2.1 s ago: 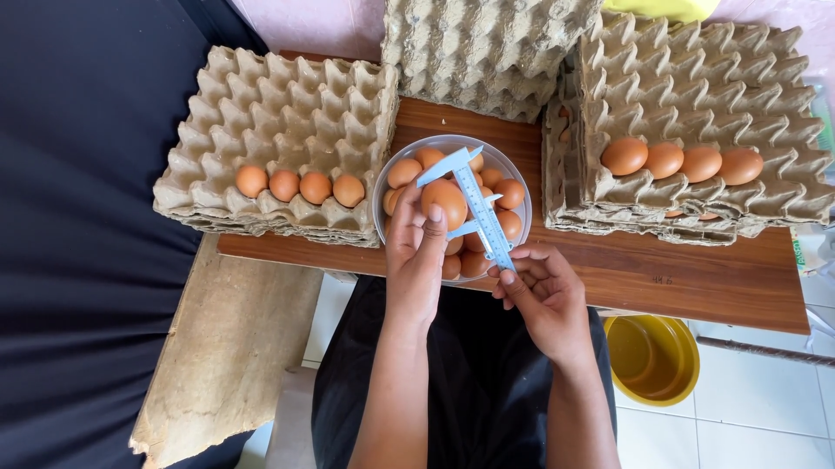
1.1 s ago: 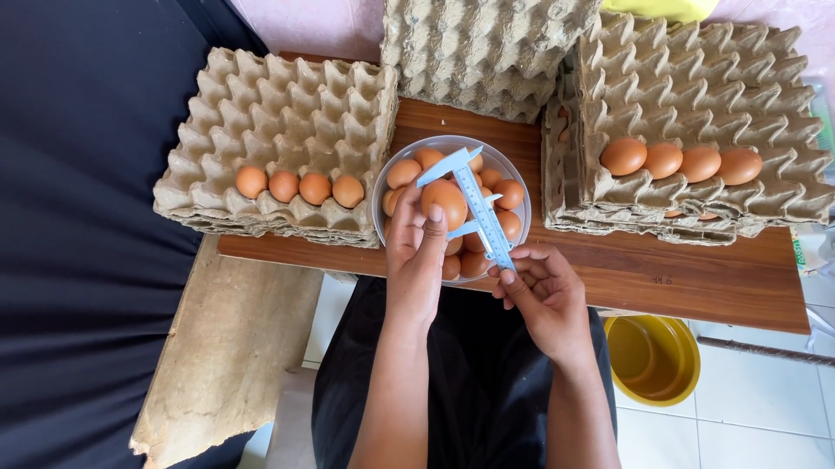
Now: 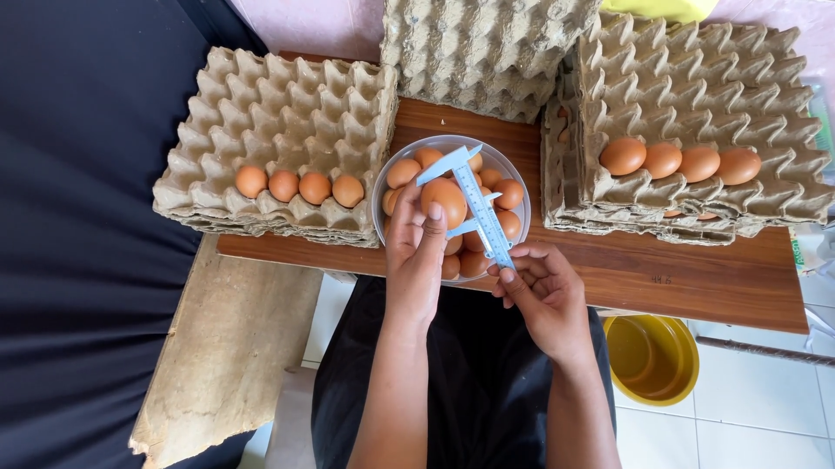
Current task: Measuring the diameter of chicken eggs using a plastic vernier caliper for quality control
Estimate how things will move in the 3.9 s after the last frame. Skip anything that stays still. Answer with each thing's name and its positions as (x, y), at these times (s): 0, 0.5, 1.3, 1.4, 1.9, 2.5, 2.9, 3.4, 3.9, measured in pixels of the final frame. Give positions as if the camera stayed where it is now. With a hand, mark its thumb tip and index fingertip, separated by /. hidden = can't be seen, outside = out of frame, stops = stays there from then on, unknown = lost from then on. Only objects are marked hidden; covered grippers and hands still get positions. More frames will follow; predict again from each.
brown chicken egg: (442, 203) (443, 203) (444, 204) (444, 204) (444, 204) (445, 202) (445, 202) (447, 205) (409, 214)
left hand: (435, 204)/(431, 171) (436, 207)/(431, 172) (438, 206)/(432, 171) (438, 206)/(432, 172) (438, 205)/(433, 170) (437, 203)/(432, 167) (440, 204)/(434, 169) (458, 207)/(438, 168) (379, 201)/(403, 181)

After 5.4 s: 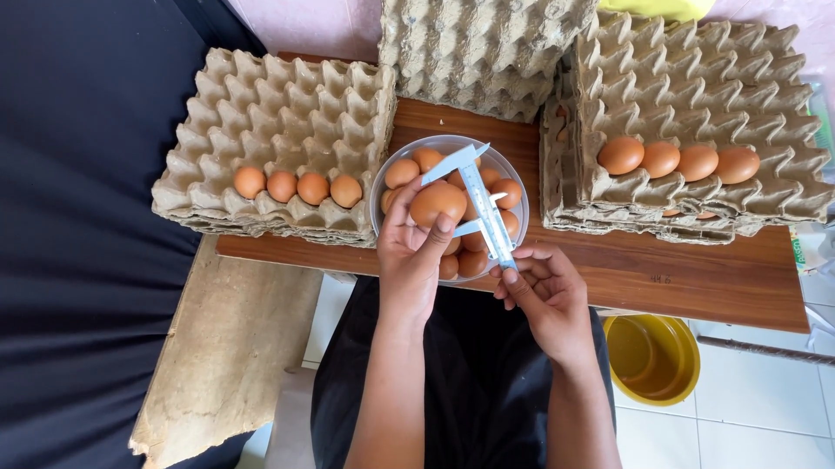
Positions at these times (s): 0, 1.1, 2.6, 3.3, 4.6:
left hand: (451, 217)/(423, 177) (438, 211)/(415, 175) stops

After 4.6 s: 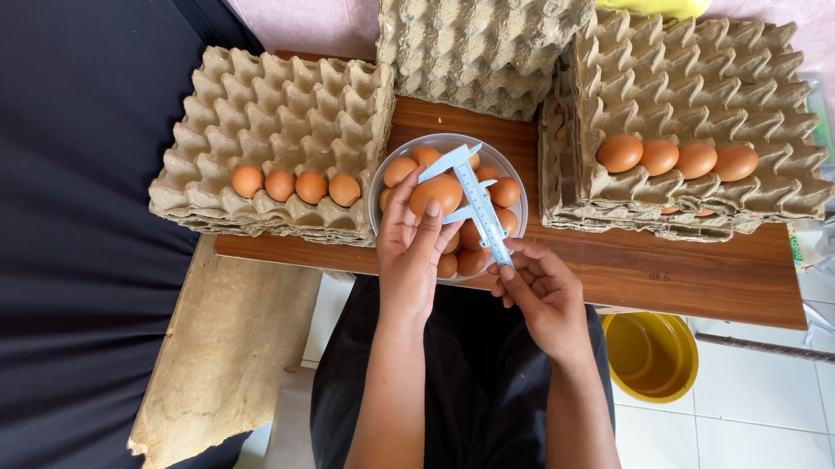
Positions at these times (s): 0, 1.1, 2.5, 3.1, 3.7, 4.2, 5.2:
light blue plastic vernier caliper: (478, 201) (478, 201) (479, 201) (479, 201) (479, 201) (490, 196) (483, 229)
brown chicken egg: (436, 197) (437, 197) (438, 197) (438, 197) (438, 197) (423, 199) (436, 227)
left hand: (436, 203)/(420, 165) (438, 203)/(422, 166) (439, 204)/(422, 167) (440, 202)/(423, 166) (439, 202)/(422, 166) (409, 196)/(406, 168) (427, 206)/(437, 198)
right hand: (507, 271)/(506, 244) (506, 272)/(506, 244) (506, 272)/(507, 244) (507, 272)/(507, 243) (507, 271)/(507, 243) (514, 269)/(515, 239) (520, 284)/(519, 257)

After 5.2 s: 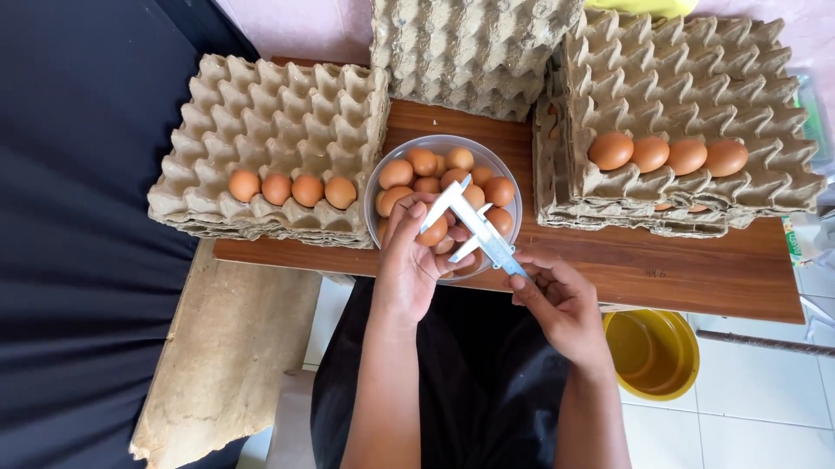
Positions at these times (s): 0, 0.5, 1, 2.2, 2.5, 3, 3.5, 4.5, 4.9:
light blue plastic vernier caliper: (478, 228) (505, 244) (548, 240) (606, 235) (631, 257) (626, 267) (589, 242) (631, 259) (621, 258)
brown chicken egg: (431, 227) (432, 226) (427, 224) (526, 253) (525, 253) (513, 251) (498, 246) (523, 245) (515, 246)
left hand: (421, 206)/(432, 198) (466, 234)/(444, 201) (469, 230)/(439, 198) (543, 295)/(532, 204) (516, 255)/(514, 214) (519, 273)/(512, 218) (503, 268)/(499, 211) (517, 261)/(520, 211) (526, 268)/(520, 207)
right hand: (515, 282)/(513, 255) (522, 290)/(525, 256) (535, 283)/(543, 252) (535, 266)/(543, 230) (511, 277)/(555, 239) (502, 274)/(550, 240) (524, 268)/(525, 235) (508, 271)/(557, 239) (504, 269)/(549, 237)

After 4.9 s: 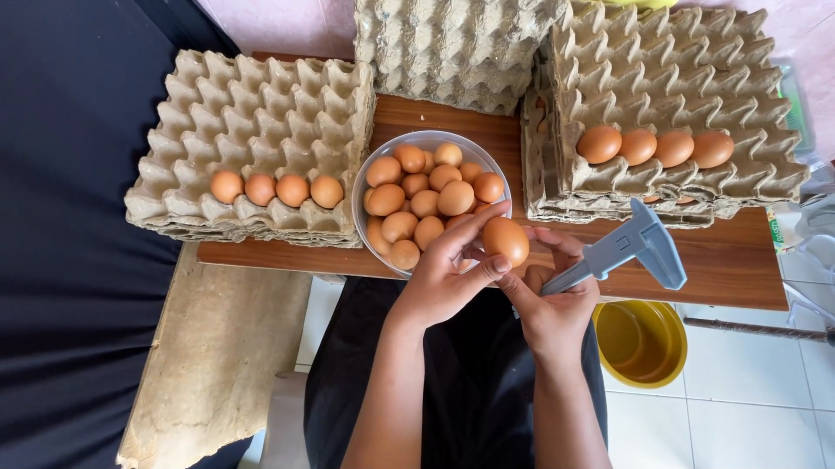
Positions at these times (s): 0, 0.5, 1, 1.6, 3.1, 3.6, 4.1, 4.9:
light blue plastic vernier caliper: (611, 251) (596, 246) (579, 241) (592, 239) outside (804, 123) (801, 126) (575, 182)
brown chicken egg: (505, 242) (492, 235) (497, 243) (495, 243) (803, 187) (768, 146) (763, 156) (759, 155)
left hand: (516, 265)/(509, 203) (497, 256)/(491, 202) (496, 258)/(498, 202) (511, 271)/(499, 209) (475, 222)/(470, 201) (470, 223)/(467, 204) (417, 195)/(413, 186) (390, 214)/(395, 214)
right hand: (494, 266)/(538, 233) (502, 263)/(530, 231) (492, 270)/(517, 221) (520, 259)/(523, 233) (803, 204)/(822, 181) (761, 160)/(787, 127) (762, 174)/(789, 139) (553, 220)/(551, 192)

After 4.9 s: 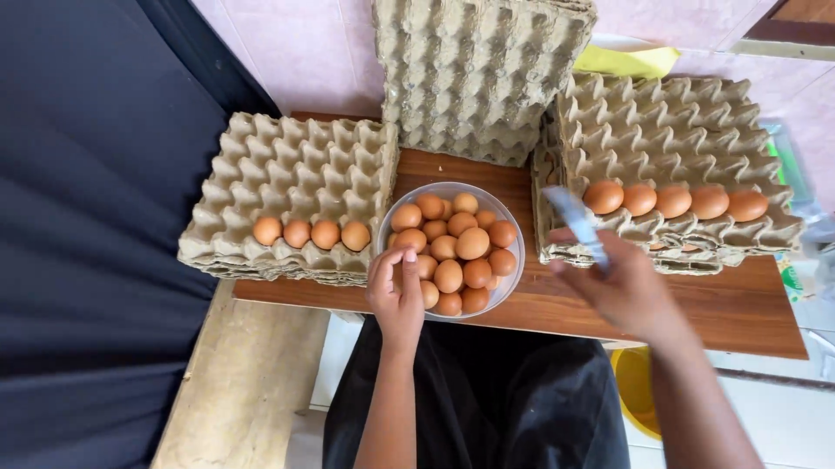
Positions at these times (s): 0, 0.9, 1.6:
light blue plastic vernier caliper: (579, 227) (462, 233) (523, 256)
light brown chicken egg: (472, 244) (468, 245) (460, 270)
left hand: (409, 253)/(413, 253) (419, 265)/(420, 274) (479, 292)/(468, 245)
right hand: (559, 261)/(557, 235) (475, 256)/(472, 231) (464, 289)/(473, 246)

